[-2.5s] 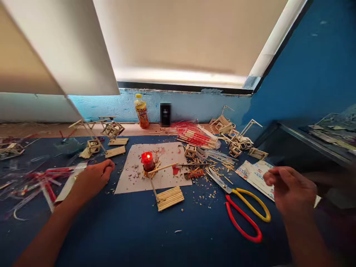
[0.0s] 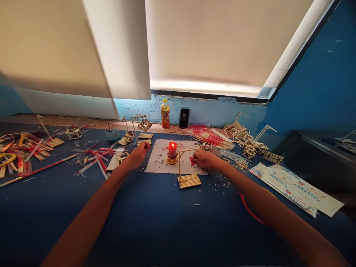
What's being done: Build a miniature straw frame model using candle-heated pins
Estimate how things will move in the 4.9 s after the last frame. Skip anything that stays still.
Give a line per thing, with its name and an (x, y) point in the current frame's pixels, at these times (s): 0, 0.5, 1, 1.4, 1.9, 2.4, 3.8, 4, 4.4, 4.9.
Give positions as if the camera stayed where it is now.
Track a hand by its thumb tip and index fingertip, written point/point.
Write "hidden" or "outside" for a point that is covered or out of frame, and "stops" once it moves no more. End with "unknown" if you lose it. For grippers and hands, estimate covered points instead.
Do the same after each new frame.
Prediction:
short translucent glue stick: hidden hidden hidden (187, 125) (178, 125) (174, 140) (183, 133) (192, 131) (196, 134) (197, 131)
right hand: (193, 162)/(193, 158) (195, 150)/(195, 147) (204, 135)/(203, 135) (192, 123)/(192, 124) (181, 127)/(182, 128) (176, 139)/(176, 142) (184, 130)/(186, 131) (192, 128)/(194, 129) (197, 130)/(199, 131) (199, 128)/(200, 128)

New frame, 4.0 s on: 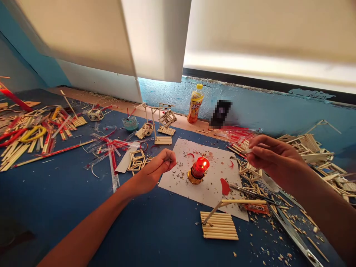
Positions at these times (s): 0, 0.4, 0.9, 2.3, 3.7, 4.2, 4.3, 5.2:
short translucent glue stick: (248, 151) (250, 155) (255, 150) (219, 160) (241, 150) hidden hidden hidden
right hand: (251, 148)/(252, 149) (258, 151)/(259, 151) (261, 147)/(261, 147) (222, 159)/(223, 158) (246, 152)/(246, 150) unknown

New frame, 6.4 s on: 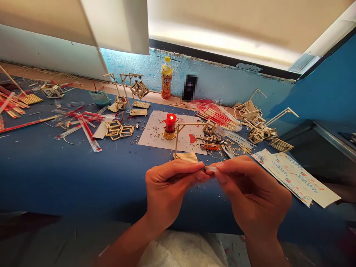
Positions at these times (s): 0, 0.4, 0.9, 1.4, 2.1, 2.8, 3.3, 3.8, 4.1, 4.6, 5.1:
short translucent glue stick: (211, 170) (209, 171) (207, 171) (205, 171) (198, 169) (194, 171) (196, 163) (178, 98) (179, 105) (191, 124) hidden
small round metal magnet: (204, 169) (202, 170) (200, 169) (198, 168) (192, 168) (187, 171) (180, 170) (163, 111) (163, 113) (147, 113) (186, 147)
left hand: (208, 174)/(203, 166) (205, 173)/(202, 167) (202, 170)/(201, 164) (203, 173)/(199, 164) (196, 171)/(194, 166) (189, 176)/(187, 169) (182, 172)/(180, 166) (165, 114)/(165, 111) (163, 116)/(165, 114) (147, 115)/(146, 111) (187, 146)/(187, 146)
right hand: (216, 173)/(218, 171) (215, 176)/(214, 175) (216, 176)/(212, 175) (212, 175)/(211, 174) (209, 176)/(204, 175) (205, 180)/(197, 179) (207, 170)/(200, 169) (182, 98)/(180, 99) (182, 107)/(179, 108) (192, 126)/(193, 126) unknown

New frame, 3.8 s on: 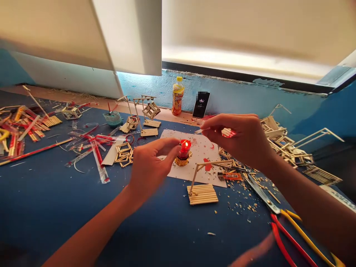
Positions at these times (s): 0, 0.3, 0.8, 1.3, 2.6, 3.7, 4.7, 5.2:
short translucent glue stick: (200, 131) (197, 131) (208, 149) hidden hidden hidden hidden hidden
small round metal magnet: (181, 145) (179, 141) (163, 143) (214, 202) (221, 164) hidden hidden hidden
left hand: (184, 148)/(184, 144) (179, 144)/(181, 142) (162, 146)/(162, 142) (215, 200)/(215, 199) (221, 163)/(226, 164) (219, 162)/(227, 164) (210, 168)/(218, 161) (211, 169)/(223, 163)
right hand: (204, 131)/(202, 132) (200, 134)/(197, 135) (210, 151)/(211, 152) unknown

